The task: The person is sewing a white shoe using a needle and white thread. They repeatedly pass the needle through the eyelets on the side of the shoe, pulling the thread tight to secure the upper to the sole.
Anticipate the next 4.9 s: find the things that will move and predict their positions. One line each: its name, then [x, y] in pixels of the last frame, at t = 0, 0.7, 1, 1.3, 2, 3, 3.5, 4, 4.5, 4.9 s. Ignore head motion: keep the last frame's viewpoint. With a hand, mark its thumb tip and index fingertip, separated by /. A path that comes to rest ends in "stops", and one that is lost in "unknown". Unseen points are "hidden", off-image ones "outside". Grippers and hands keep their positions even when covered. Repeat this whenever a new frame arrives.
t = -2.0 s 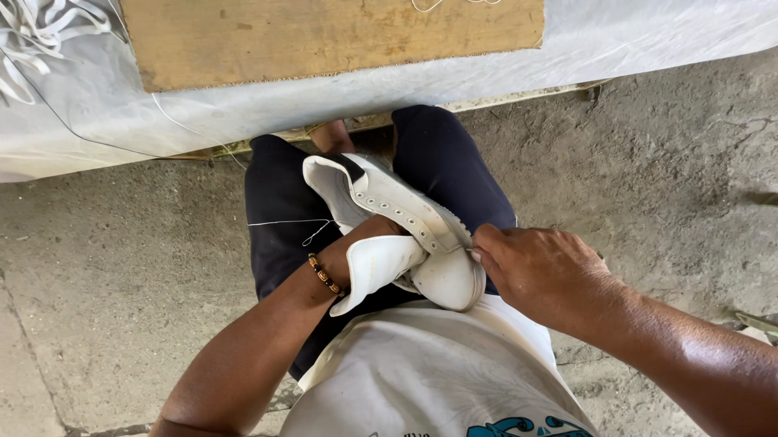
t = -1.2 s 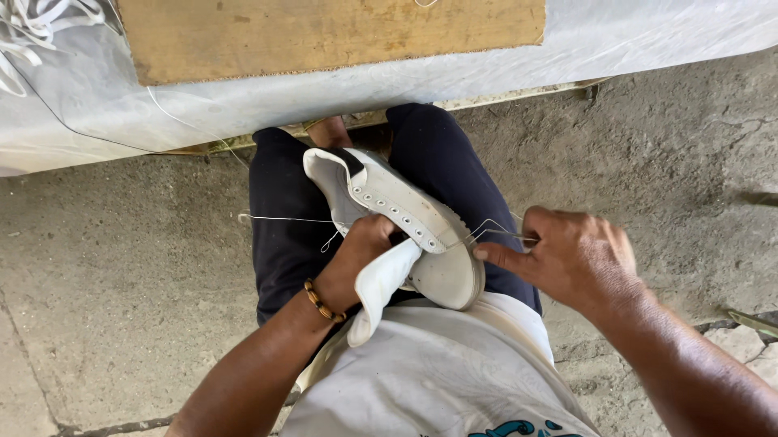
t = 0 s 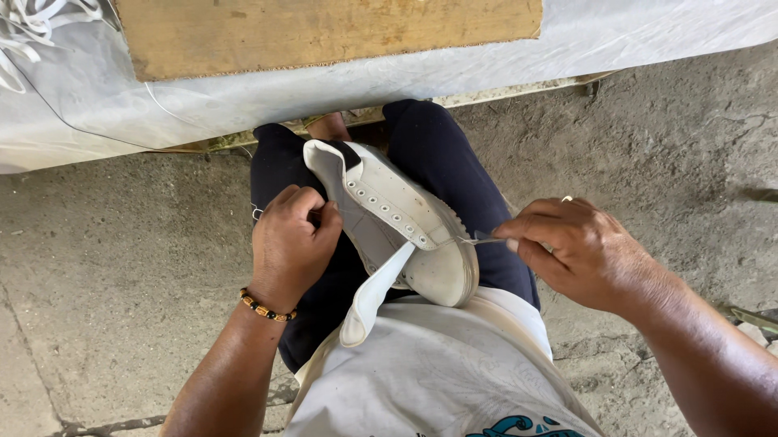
wooden-handled stitching awl: [498, 239] [577, 236] [486, 211] [511, 226] [488, 235] [515, 240] [509, 275] [490, 266] [465, 261] [455, 257]
white sewing thread: [464, 240] [385, 238] [457, 236] [469, 235] [369, 220] [300, 237] stops
left hand: [329, 207]/[315, 226] [343, 230]/[343, 239] [389, 249]/[398, 238] [401, 239]/[392, 238] [351, 213]/[316, 233] [449, 275]/[462, 251] [444, 274]/[459, 255] [445, 269]/[458, 248] [447, 272]/[447, 236] [442, 271]/[443, 234]
right hand: [513, 239]/[495, 234] [576, 195]/[565, 209] [482, 230]/[478, 235] [493, 235]/[482, 221] [456, 255]/[492, 251] [511, 262]/[489, 219] [522, 290]/[492, 261] [528, 293]/[491, 263] [517, 274]/[476, 261] [498, 276]/[461, 260]

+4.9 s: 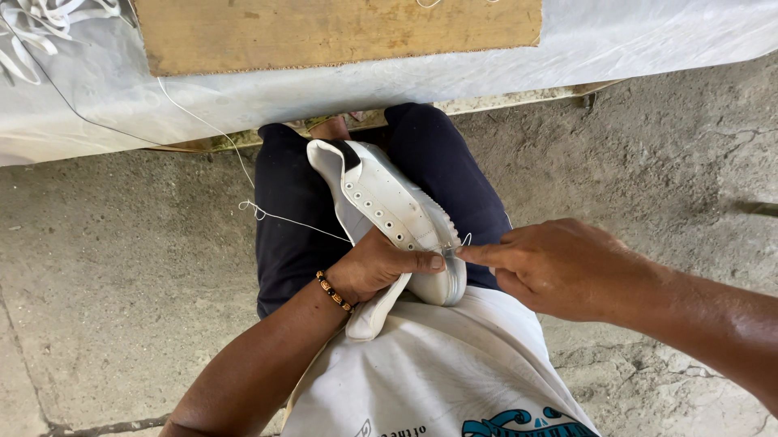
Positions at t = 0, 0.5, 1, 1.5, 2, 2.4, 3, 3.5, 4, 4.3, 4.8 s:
wooden-handled stitching awl: [456, 252] [471, 242] [490, 241] [486, 244] [478, 244] [492, 245] [492, 262] [534, 270] [496, 236] [493, 243] [530, 249]
white sewing thread: [306, 226] [306, 226] [372, 224] [287, 201] [297, 205] [298, 205] [308, 200] [483, 244] stops
left hand: [443, 263]/[445, 228] [443, 237]/[453, 225] [353, 230]/[349, 225] [375, 231]/[384, 234] [423, 231]/[436, 232] [419, 231]/[423, 231] [407, 236]/[397, 233] [394, 228]/[358, 229] [321, 198]/[306, 218] stops
right hand: [498, 271]/[461, 256] [511, 255]/[473, 243] [498, 247]/[481, 233] [498, 251]/[484, 241] [493, 251]/[486, 252] [484, 247]/[506, 259] [488, 266]/[493, 285] [516, 245]/[524, 278] [513, 240]/[494, 232] [510, 245]/[491, 236] [513, 253]/[497, 230]

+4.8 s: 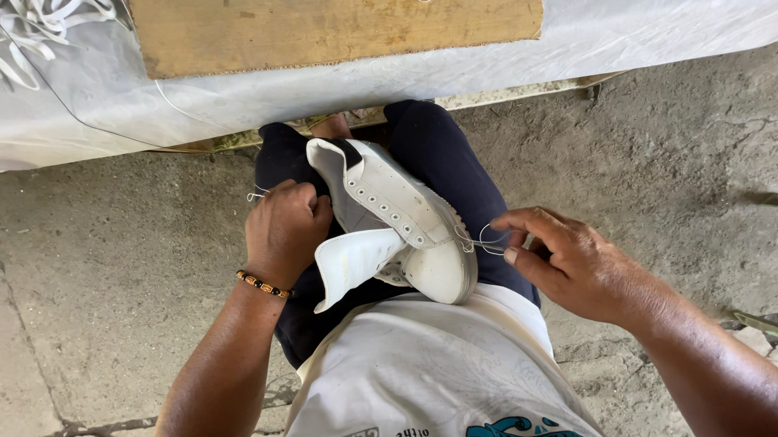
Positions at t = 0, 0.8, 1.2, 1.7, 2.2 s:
wooden-handled stitching awl: [530, 246] [587, 264] [623, 190] [543, 262] [480, 248]
white sewing thread: [484, 242] [511, 234] [505, 182] [489, 246] [472, 253]
left hand: [319, 202]/[304, 222] [321, 203]/[304, 221] [325, 206]/[301, 228] [324, 199]/[329, 199] [345, 219]/[342, 214]
right hand: [513, 251]/[496, 228] [579, 234]/[558, 253] [648, 146]/[678, 73] [543, 235]/[553, 276] [449, 271]/[483, 261]

